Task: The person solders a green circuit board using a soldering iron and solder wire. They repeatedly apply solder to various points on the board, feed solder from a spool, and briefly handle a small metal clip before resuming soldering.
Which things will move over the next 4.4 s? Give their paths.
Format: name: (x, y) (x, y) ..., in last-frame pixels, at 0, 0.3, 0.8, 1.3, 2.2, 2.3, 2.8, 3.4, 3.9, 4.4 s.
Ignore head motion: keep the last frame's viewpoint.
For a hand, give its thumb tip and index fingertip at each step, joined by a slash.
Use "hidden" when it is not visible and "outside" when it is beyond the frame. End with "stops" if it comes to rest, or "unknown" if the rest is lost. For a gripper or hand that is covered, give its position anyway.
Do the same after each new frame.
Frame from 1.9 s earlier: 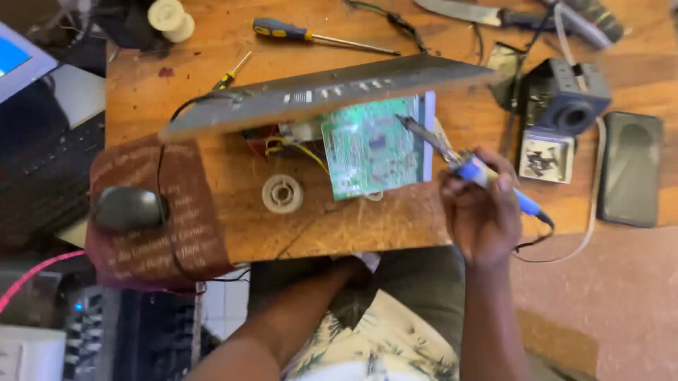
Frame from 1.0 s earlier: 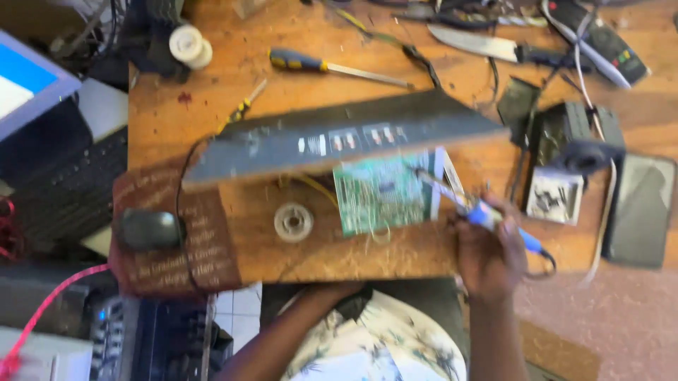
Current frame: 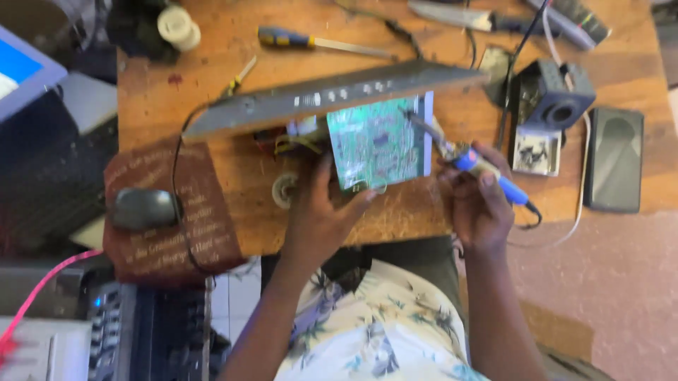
blue soldering iron: (469, 161) (469, 156) (467, 161) (463, 162) (466, 163) (465, 163) (463, 163) (465, 163) (464, 164) (528, 188)
small white solder wire spool: (285, 190) (285, 190) (281, 219) (304, 281) (400, 176) (406, 176) (404, 173) (293, 213) (292, 208) (287, 215)
left hand: (372, 198)/(335, 151) (370, 194)/(333, 155) (309, 201)/(295, 185) (314, 202)/(326, 192) (375, 129)/(377, 144) (372, 128)/(380, 146) (381, 121)/(385, 133) (290, 194)/(288, 180) (302, 191)/(295, 176) (299, 198)/(294, 182)
right hand: (487, 176)/(479, 146) (484, 175)/(478, 145) (482, 174)/(477, 144) (480, 179)/(475, 148) (479, 181)/(475, 149) (479, 180)/(475, 149) (477, 182)/(474, 150) (479, 181)/(475, 148) (483, 183)/(476, 150) (543, 206)/(539, 174)

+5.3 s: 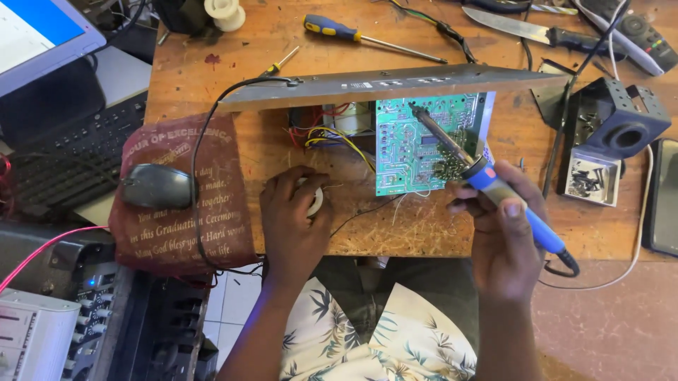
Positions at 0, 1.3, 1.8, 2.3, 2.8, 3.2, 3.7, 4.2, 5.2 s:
blue soldering iron: (483, 177) (474, 217) (478, 196) (470, 203) (470, 203) (469, 203) (470, 201) (470, 202) (468, 207)
small white solder wire spool: (311, 200) (284, 211) stops
left hand: (322, 198)/(329, 183) (290, 198)/(295, 189) (289, 199)/(294, 193) (289, 197)/(294, 189) (290, 197)/(295, 187) (291, 198)/(296, 189) (290, 196)/(294, 187) (289, 199)/(295, 193) (289, 199)/(296, 194)
right hand: (511, 206)/(499, 170) (514, 245)/(491, 212) (514, 214)/(491, 190) (500, 225)/(485, 195) (500, 226)/(486, 199) (499, 224)/(485, 198) (501, 225)/(490, 201) (498, 224)/(485, 201) (497, 226)/(481, 208)

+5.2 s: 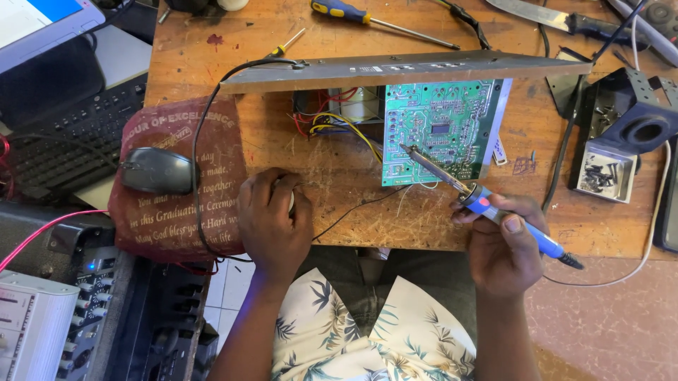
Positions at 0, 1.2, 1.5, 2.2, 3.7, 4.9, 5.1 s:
blue soldering iron: (479, 200) (482, 197) (483, 198) (482, 198) (597, 220) (487, 242) (497, 237)
small white solder wire spool: (290, 201) (291, 201) (291, 201) (291, 202) (292, 203) (377, 277) (386, 280)
left hand: (293, 188)/(300, 182) (295, 184)/(301, 177) (295, 185)/(301, 177) (294, 187)/(301, 179) (295, 191)/(300, 188) (402, 267)/(398, 260) (409, 269)/(403, 265)
right hand: (508, 221)/(493, 202) (516, 221)/(500, 192) (520, 222)/(503, 193) (516, 220)/(498, 194) (628, 263)/(619, 239) (502, 282)/(518, 273) (509, 283)/(535, 269)

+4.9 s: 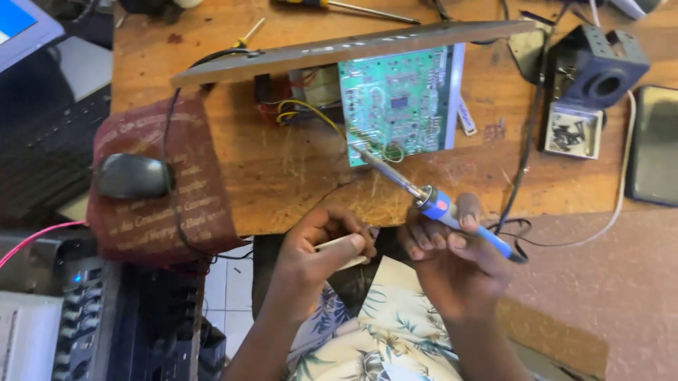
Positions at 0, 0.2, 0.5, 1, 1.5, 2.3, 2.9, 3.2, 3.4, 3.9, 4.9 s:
blue soldering iron: (438, 204) (443, 198) (450, 195) (447, 199) (445, 203) (449, 204) (460, 208) (580, 194) (674, 178) (616, 108) (616, 108)
small white solder wire spool: (341, 252) (350, 254) (355, 257) (353, 257) (356, 256) (355, 257) (307, 225) (273, 182) (284, 185) stops
metal nail clipper: (465, 116) (465, 116) (465, 116) (465, 116) (465, 116) (465, 116) (465, 116) (465, 116) (465, 116) (465, 116) (394, 210)
left hand: (362, 239)/(360, 233) (370, 241)/(365, 238) (374, 244)/(370, 241) (375, 245)/(371, 241) (377, 245)/(372, 241) (374, 245)/(370, 241) (327, 215)/(321, 204) (288, 179)/(287, 158) (309, 178)/(299, 155) (272, 187)/(275, 175) (412, 228)/(424, 212)
right hand: (453, 241)/(467, 230) (458, 240)/(478, 223) (459, 243)/(486, 220) (457, 246)/(485, 220) (456, 255)/(483, 224) (460, 249)/(484, 224) (492, 244)/(498, 235) (621, 224)/(600, 215) outside (620, 146)/(616, 122) (405, 236)/(409, 221)

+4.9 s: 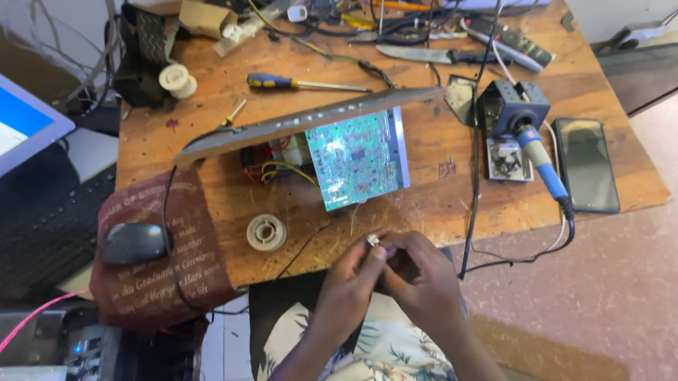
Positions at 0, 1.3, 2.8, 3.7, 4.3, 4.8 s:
metal nail clipper: (374, 242) (401, 273) (387, 256) (368, 250) (404, 285) (409, 285)
left hand: (383, 252)/(393, 238) (398, 283)/(407, 267) (365, 258)/(372, 253) (369, 258)/(379, 252) (394, 275)/(415, 288) (394, 277)/(425, 292)
right hand: (379, 261)/(382, 247) (425, 260)/(440, 244) (410, 230)/(430, 224) (406, 278)/(396, 275) (429, 268)/(446, 241) (426, 270)/(451, 252)

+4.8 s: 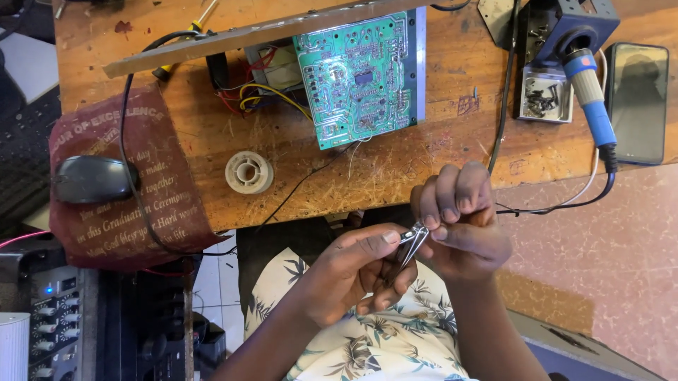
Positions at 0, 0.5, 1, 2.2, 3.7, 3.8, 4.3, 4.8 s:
metal nail clipper: (410, 242) (410, 242) (408, 238) (400, 240) (411, 248) (410, 248) (387, 231) (389, 231)
left hand: (395, 237)/(428, 254) (393, 237)/(425, 255) (390, 233)/(424, 251) (389, 236)/(414, 248) (400, 245)/(415, 256) (399, 245)/(413, 255) (374, 232)/(395, 244) (375, 230)/(397, 242)
right hand: (435, 232)/(468, 213) (433, 231)/(464, 214) (432, 227)/(464, 209) (424, 229)/(450, 212) (433, 232)/(453, 203) (432, 231)/(454, 202) (438, 226)/(459, 193) (441, 226)/(468, 189)

